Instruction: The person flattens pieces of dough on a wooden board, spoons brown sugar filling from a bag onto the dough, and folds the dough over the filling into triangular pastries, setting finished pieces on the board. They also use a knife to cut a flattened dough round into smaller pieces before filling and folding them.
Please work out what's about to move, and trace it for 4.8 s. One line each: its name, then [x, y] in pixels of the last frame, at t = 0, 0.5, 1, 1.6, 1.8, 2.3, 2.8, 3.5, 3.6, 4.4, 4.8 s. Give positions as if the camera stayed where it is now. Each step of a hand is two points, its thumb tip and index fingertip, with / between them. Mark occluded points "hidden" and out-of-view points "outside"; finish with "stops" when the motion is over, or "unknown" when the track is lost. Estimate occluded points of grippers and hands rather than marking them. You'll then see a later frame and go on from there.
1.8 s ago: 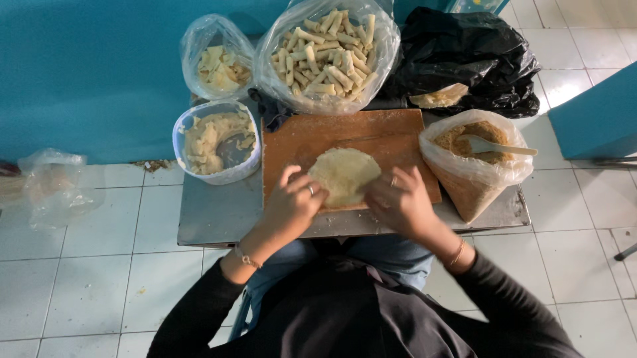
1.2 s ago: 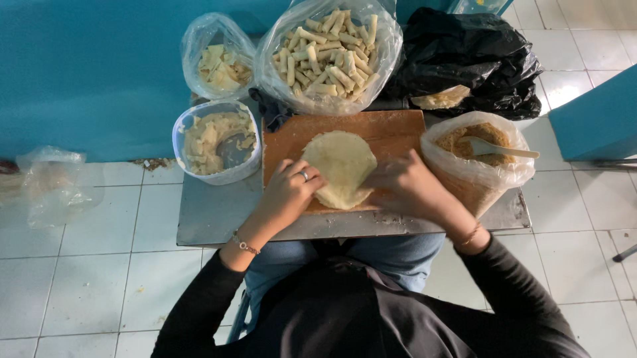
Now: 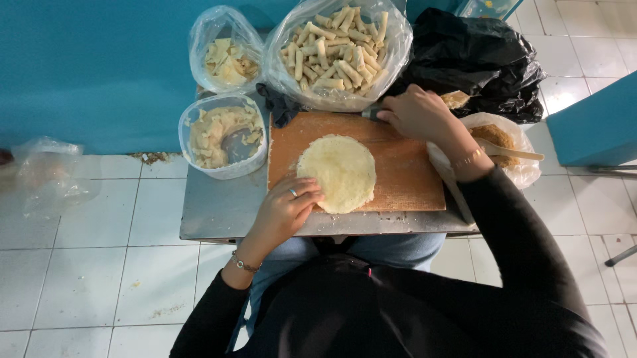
kitchen knife with black handle: [370, 113] [385, 160] [369, 188] [367, 200] [368, 202] [367, 202] [359, 197] [359, 195] [358, 195] [379, 215] [405, 239]
left hand: [314, 203]/[320, 199] [313, 205]/[320, 198] [309, 189]/[318, 174] [313, 173]/[332, 155] [313, 176]/[332, 155] [315, 176]/[333, 156] [314, 179]/[335, 167] stops
right hand: [378, 115]/[386, 110] [410, 193]/[410, 165] [395, 225]/[389, 191] [390, 236]/[383, 202] [391, 238]/[383, 205] [389, 238]/[381, 206] [378, 234]/[371, 199] [378, 232]/[371, 197] [375, 230]/[369, 195] [400, 253]/[391, 214] [431, 282]/[420, 242]

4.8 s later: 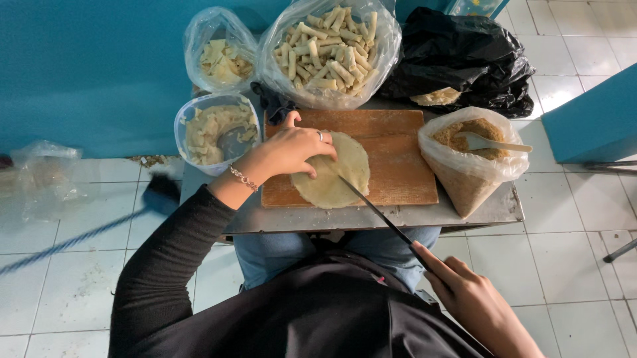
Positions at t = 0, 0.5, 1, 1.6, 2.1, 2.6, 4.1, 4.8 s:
kitchen knife with black handle: [400, 234] [411, 219] [367, 193] [374, 200] [376, 198] [385, 195] [393, 151] [400, 157]
stack of thin dough sheets: [330, 170] [330, 170] [330, 170] [328, 181] [338, 210] [348, 243] [299, 240] [301, 243]
half-round dough sheets: hidden hidden hidden [342, 158] [342, 158] [338, 175] stops
left hand: [310, 180]/[331, 161] [308, 160]/[300, 147] [309, 161]/[299, 146] [310, 176]/[311, 172] [335, 224]/[338, 218] [337, 256]/[338, 244] [290, 245]/[295, 233] [297, 248]/[296, 237]
right hand: [427, 277]/[416, 237] [440, 260]/[430, 222] [387, 227]/[378, 193] [397, 236]/[389, 202] [399, 236]/[392, 202] [408, 235]/[398, 202] [403, 184]/[402, 159] [338, 146]/[343, 144]

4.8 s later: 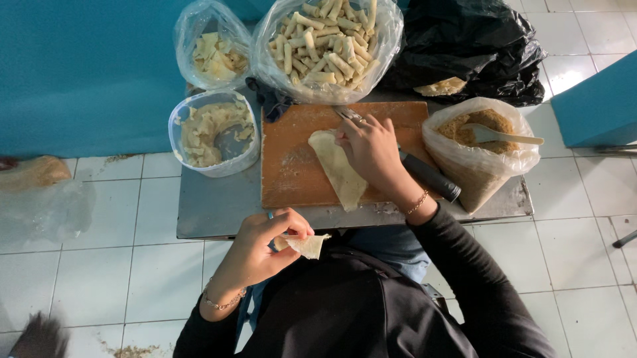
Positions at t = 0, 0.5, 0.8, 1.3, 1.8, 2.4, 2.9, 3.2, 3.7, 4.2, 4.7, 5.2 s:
kitchen knife with black handle: [400, 155] [400, 155] [400, 155] [400, 155] [400, 155] [400, 155] [400, 155] [400, 155] [392, 147] [399, 150] [527, 175] [381, 197]
stack of thin dough sheets: [303, 245] [303, 246] [303, 244] [330, 186] [355, 166] [344, 147] [343, 155] [343, 155] [345, 155] [345, 157] [426, 137] [352, 158]
half-round dough sheets: [339, 168] [339, 159] [338, 158] [328, 139] [328, 139] [328, 139] hidden hidden hidden hidden hidden hidden
left hand: [300, 247]/[298, 236] [300, 247]/[297, 238] [299, 245]/[297, 237] [321, 187]/[315, 176] [333, 177]/[322, 140] [326, 121]/[326, 110] [323, 134]/[323, 120] [323, 135]/[322, 120] [322, 140]/[315, 129] [325, 136]/[327, 124] [413, 123]/[418, 105] [325, 166]/[322, 153]
right hand: [339, 140]/[344, 137] [329, 135]/[327, 132] [329, 133]/[328, 131] [362, 180]/[345, 153] [360, 176]/[352, 152] [358, 162]/[367, 134] [356, 168]/[372, 130] [357, 167]/[372, 131] [378, 165]/[395, 134] [410, 171]/[411, 151] [540, 206]/[527, 185] [386, 236]/[389, 193]

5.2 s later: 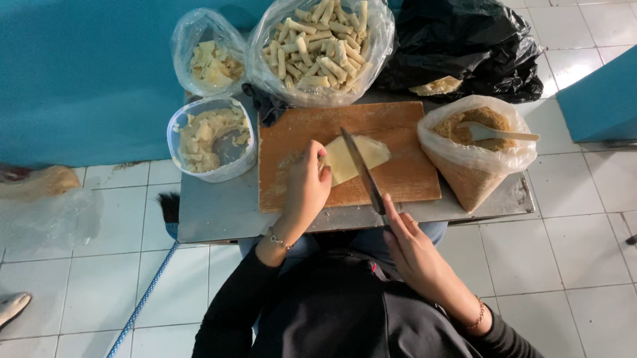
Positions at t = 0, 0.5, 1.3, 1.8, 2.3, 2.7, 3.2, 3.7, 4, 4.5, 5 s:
kitchen knife with black handle: [376, 198] [363, 195] [350, 176] [355, 183] [355, 181] [365, 198] [411, 241] [414, 115] [356, 112] [349, 115] [349, 115]
stack of thin dough sheets: [350, 159] [348, 163] [348, 163] [348, 163] [348, 163] [348, 163] [348, 163] [342, 161] [333, 169] [319, 182] [324, 200]
thin dough wedge: hidden hidden hidden hidden hidden hidden hidden hidden [363, 154] [353, 155] [349, 156]
left hand: [325, 168]/[321, 155] [325, 161]/[329, 145] [329, 167]/[349, 156] [329, 170]/[347, 158] [329, 166]/[351, 156] [332, 165]/[354, 154] [333, 166]/[320, 150] [332, 163]/[332, 147] [331, 168]/[333, 144] [325, 186]/[325, 172] [328, 221]/[351, 224]
right hand: [386, 237]/[388, 193] [379, 241]/[376, 197] [366, 227]/[362, 183] [374, 232]/[372, 188] [373, 226]/[372, 181] [382, 245]/[381, 198] [458, 292]/[428, 248] [437, 130]/[426, 107] [380, 118]/[360, 101] [357, 155]/[357, 134] [356, 154]/[341, 135]

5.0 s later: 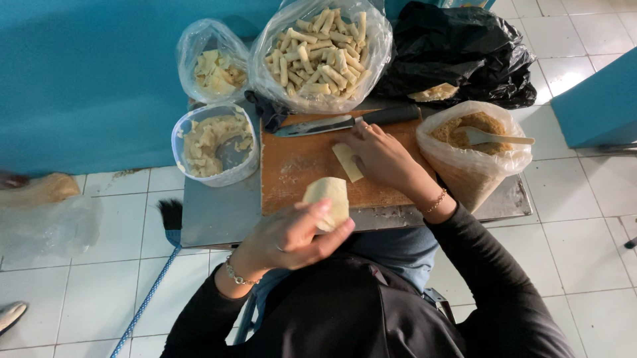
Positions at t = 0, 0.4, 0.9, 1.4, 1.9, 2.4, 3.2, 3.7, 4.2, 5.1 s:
stack of thin dough sheets: [326, 202] [294, 175] [289, 161] [297, 169] [230, 221] [279, 195] [334, 186] [339, 192] [342, 193] [346, 193]
thin dough wedge: [349, 161] [352, 162] [356, 162] [356, 162] [351, 160] [352, 159] [383, 176] stops
left hand: [329, 225]/[352, 227] [301, 175]/[296, 171] [289, 175]/[285, 165] [276, 181]/[291, 166] [225, 219]/[219, 207] [272, 191]/[268, 182] [326, 193]/[323, 179] [343, 201]/[337, 183] [342, 207]/[336, 183] [354, 215]/[344, 185]
right hand: [356, 160]/[341, 140] [354, 156]/[347, 143] [330, 148]/[330, 141] [319, 167]/[330, 165] [353, 155]/[338, 147] [362, 157]/[357, 138] [337, 211]/[335, 197] [350, 202]/[344, 193] [353, 203]/[351, 195] [354, 208]/[354, 202]

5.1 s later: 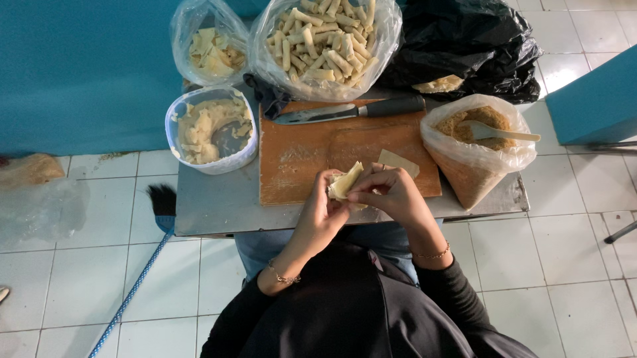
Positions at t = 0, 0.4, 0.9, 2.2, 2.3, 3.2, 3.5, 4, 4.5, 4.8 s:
stack of thin dough sheets: [346, 185] [346, 184] [299, 170] [263, 176] [262, 176] [298, 186] [295, 189] [286, 186] [261, 176] [262, 178]
thin dough wedge: hidden hidden [404, 141] [342, 171] [342, 171] [342, 171] [342, 171] [342, 171] [326, 174] [327, 179]
thin dough wedge: hidden hidden hidden [337, 111] [290, 138] [294, 148] stops
thin dough wedge: hidden hidden hidden hidden hidden hidden [350, 136] [361, 128] stops
left hand: [352, 206]/[342, 176] [343, 200]/[340, 173] [294, 178]/[287, 153] [257, 185]/[244, 164] [255, 185]/[240, 161] [295, 198]/[283, 161] [295, 193]/[280, 163] [282, 191]/[271, 159] [256, 182]/[235, 150] [260, 184]/[238, 151]
right hand: [352, 199]/[351, 193] [353, 192]/[353, 188] [408, 149]/[407, 144] [335, 139]/[333, 132] [304, 155]/[296, 149] [310, 182]/[310, 176] [370, 130]/[369, 132] [362, 154]/[362, 143] [323, 187]/[326, 184] [349, 172]/[345, 166]

